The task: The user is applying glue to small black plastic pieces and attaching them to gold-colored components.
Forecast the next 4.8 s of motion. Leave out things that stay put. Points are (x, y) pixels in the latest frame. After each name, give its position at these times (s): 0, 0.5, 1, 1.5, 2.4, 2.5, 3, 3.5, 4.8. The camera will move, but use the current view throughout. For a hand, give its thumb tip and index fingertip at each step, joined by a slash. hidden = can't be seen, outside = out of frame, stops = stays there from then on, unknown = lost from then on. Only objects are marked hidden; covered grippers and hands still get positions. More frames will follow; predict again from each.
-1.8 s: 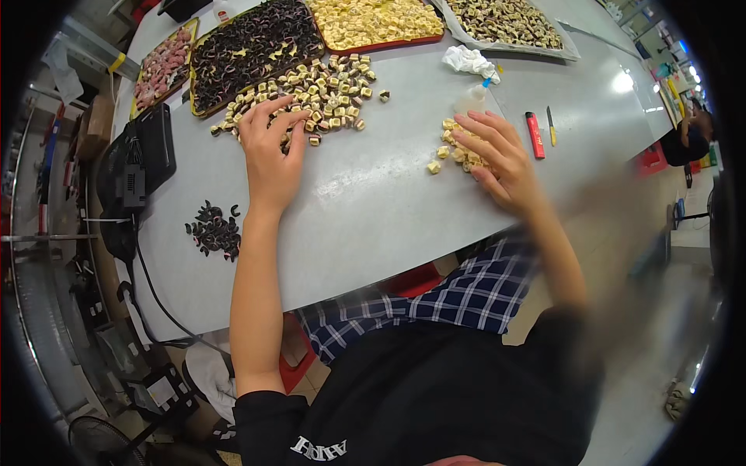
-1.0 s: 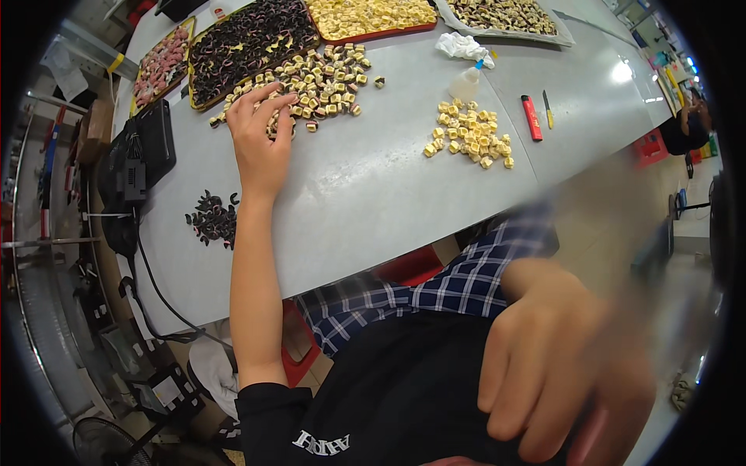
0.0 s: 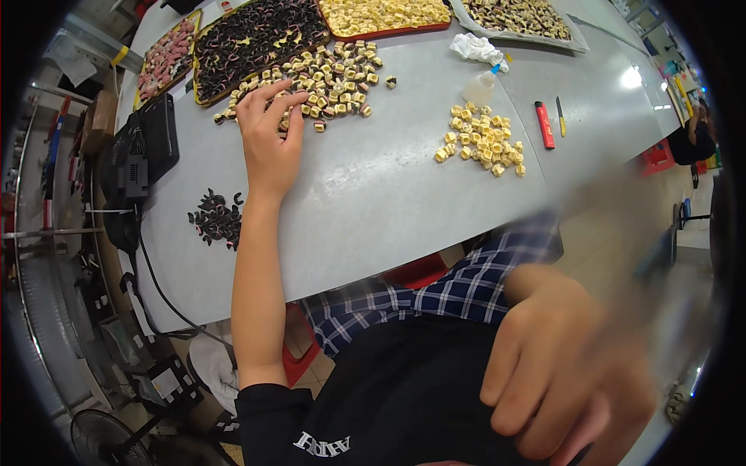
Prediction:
translucent glue bottle with blue nozzle: (480, 86) (480, 86) (480, 86) (480, 86) (488, 6) (472, 1) (456, 46) (418, 89) (416, 88)
small black curved plastic piece: hidden hidden hidden hidden (295, 161) (333, 137) (372, 148) (380, 171) (379, 171)
right hand: outside outside (552, 110)/(545, 85) (479, 94)/(488, 78) (496, 19)/(474, 2) (489, 15)/outside (472, 23)/(446, 31) (428, 62)/(406, 78) (422, 74)/(406, 85)

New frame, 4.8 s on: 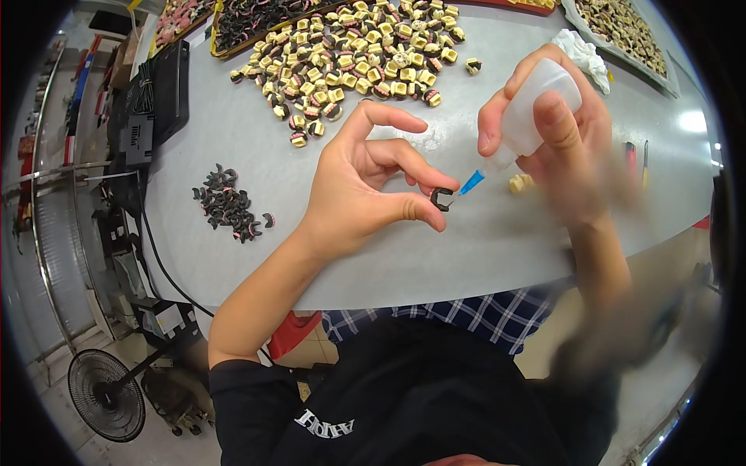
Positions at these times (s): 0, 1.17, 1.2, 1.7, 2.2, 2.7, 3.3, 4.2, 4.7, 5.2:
translucent glue bottle with blue nozzle: (535, 114) (599, 47) (607, 36) (579, 83) stops
small black curved plastic piece: (439, 198) (430, 180) (429, 177) (429, 162) (431, 158) (434, 181) (430, 150) (423, 158) (417, 154) hidden
small gold component: hidden hidden hidden hidden (556, 132) (448, 184) (439, 156) (412, 159) (403, 154) hidden
left hand: (445, 217)/(418, 130) (438, 203)/(408, 112) (437, 200)/(407, 112) (441, 188)/(412, 105) (437, 179)/(412, 102) (438, 204)/(428, 117) (430, 169)/(433, 133) (421, 177)/(433, 136) (418, 174)/(426, 136) (275, 101)/(263, 74)
right hand: (556, 100)/(510, 91) (640, 97)/(578, 45) (651, 99)/(587, 41) (573, 89)/(579, 64) (561, 144)/(566, 132) (457, 205)/(462, 196) (458, 184)/(458, 173) (513, 189)/(522, 190) (529, 181)/(546, 176) (593, 126)/(634, 105)

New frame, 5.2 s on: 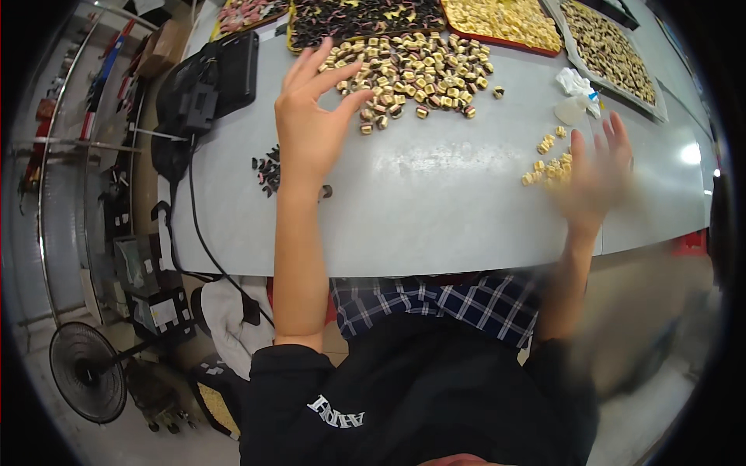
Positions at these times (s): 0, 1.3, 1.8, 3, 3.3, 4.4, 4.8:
translucent glue bottle with blue nozzle: (571, 110) (551, 69) (542, 80) (553, 97) (553, 106) (540, 117) (549, 114)
small black curved plastic piece: hidden (472, 143) (461, 140) (466, 157) (474, 169) (478, 182) (478, 181)
left hand: (359, 92)/(354, 70) (470, 153)/(467, 135) (464, 148)/(461, 129) (471, 173)/(476, 146) (480, 181)/(481, 156) (483, 191)/(485, 172) (482, 193)/(483, 171)
right hand: (581, 133)/(611, 118) (556, 69)/(550, 61) (557, 81)/(519, 67) (587, 85)/(538, 71) (582, 96)/(538, 86) (551, 117)/(524, 104) (562, 116)/(533, 101)

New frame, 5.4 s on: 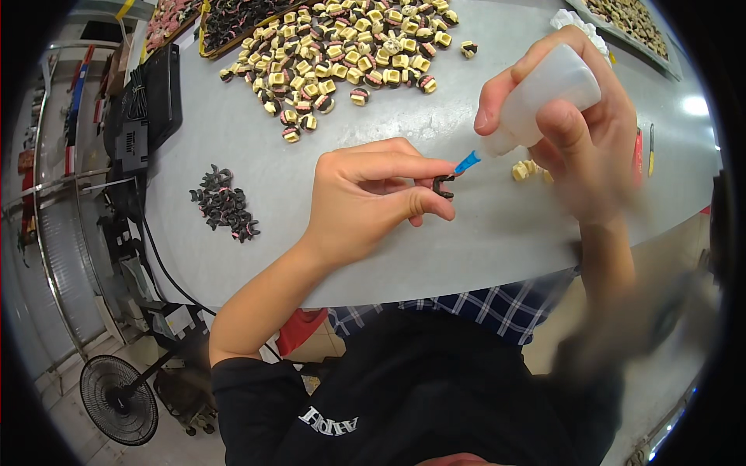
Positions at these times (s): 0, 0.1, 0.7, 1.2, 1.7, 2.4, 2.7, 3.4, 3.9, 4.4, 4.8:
translucent glue bottle with blue nozzle: (542, 99) (542, 97) (597, 14) (558, 35) stops
small black curved plastic piece: (442, 186) (439, 183) (424, 160) (413, 141) (420, 140) (421, 159) (416, 157) (391, 143) (387, 141) (392, 144) (369, 109)
small gold component: hidden hidden (565, 98) (565, 98) (550, 61) (437, 162) (427, 160) (391, 138) (386, 149) (393, 152) (377, 104)
left hand: (445, 205)/(451, 166) (444, 204)/(449, 165) (436, 181)/(438, 145) (424, 161)/(428, 127) (431, 161)/(434, 127) (426, 180)/(432, 141) (418, 177)/(429, 134) (401, 151)/(415, 108) (397, 157)/(413, 135) (406, 159)/(418, 145) (380, 121)/(373, 86)
right hand: (556, 107)/(516, 67) (556, 107)/(516, 67) (636, 9)/outside (549, 39)/(576, 31) (544, 76)/(552, 62) (460, 170)/(458, 157) (454, 173)/(449, 163) (429, 169)/(414, 148) (514, 128)/(502, 113) (585, 93)/(569, 75) (611, 20)/(622, 9)

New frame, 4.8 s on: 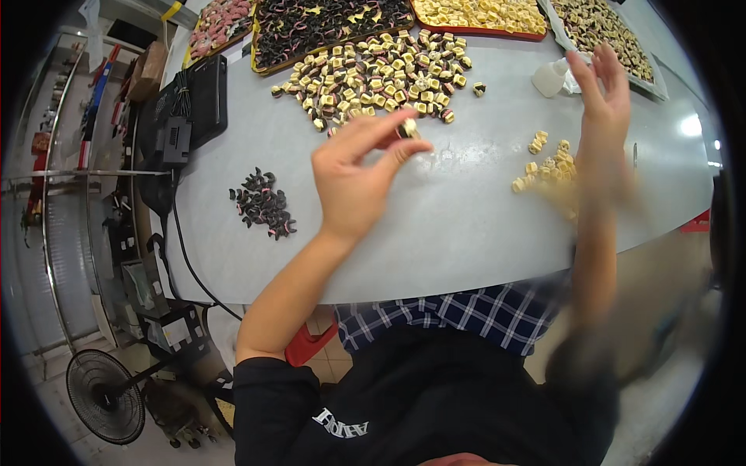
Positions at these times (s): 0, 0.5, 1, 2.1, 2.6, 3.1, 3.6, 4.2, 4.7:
translucent glue bottle with blue nozzle: (550, 78) (547, 75) (544, 71) (570, 49) (565, 64) (526, 89) (525, 91) (528, 113) (523, 116)
small black curved plastic piece: (403, 130) (370, 160) (370, 160) (370, 160) hidden hidden hidden hidden hidden
small gold component: (410, 127) (369, 157) stops
small black curved plastic piece: hidden hidden (249, 172) hidden hidden (435, 160) (432, 156) (446, 186) (449, 191)
left hand: (414, 138)/(409, 112) (244, 117)/(243, 99) (268, 170)/(267, 157) (302, 122)/(306, 115) (414, 145)/(435, 147) (447, 166)/(451, 146) (427, 157)/(439, 136) (449, 203)/(446, 170) (455, 211)/(451, 178)
right hand: (588, 57)/(601, 45) (537, 69)/(542, 53) (535, 64)/(538, 54) (572, 44)/(561, 27) (582, 52)/(554, 36) (547, 64)/(504, 65) (549, 67)/(503, 67) (544, 84)/(521, 87) (528, 92)/(516, 96)

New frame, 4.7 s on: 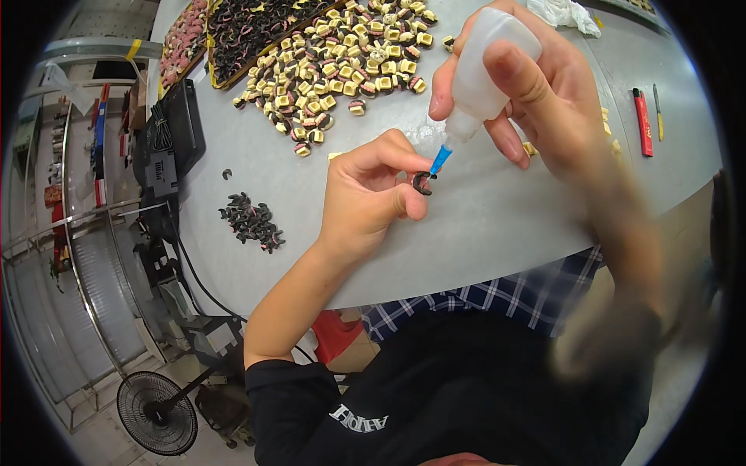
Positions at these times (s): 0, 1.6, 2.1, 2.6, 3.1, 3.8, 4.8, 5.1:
translucent glue bottle with blue nozzle: (486, 70) (495, 68) (512, 44) (526, 2) (521, 20) stops
small black curved plastic piece: (422, 183) (423, 178) (415, 169) (411, 158) (408, 154) (377, 149) (386, 144) (381, 137)
left hand: (430, 207)/(425, 164) (429, 199)/(431, 161) (418, 190)/(428, 156) (410, 175)/(421, 151) (411, 168)/(418, 147) (405, 168)/(376, 134) (420, 172)/(390, 120) (418, 155)/(394, 116)
right hand: (486, 33)/(481, 44) (501, 36)/(506, 43) (496, 14)/(505, 22) (523, 1)/outside (534, 83)/(563, 77) (424, 146)/(406, 127) (419, 153)/(407, 135) (416, 148)/(408, 136)

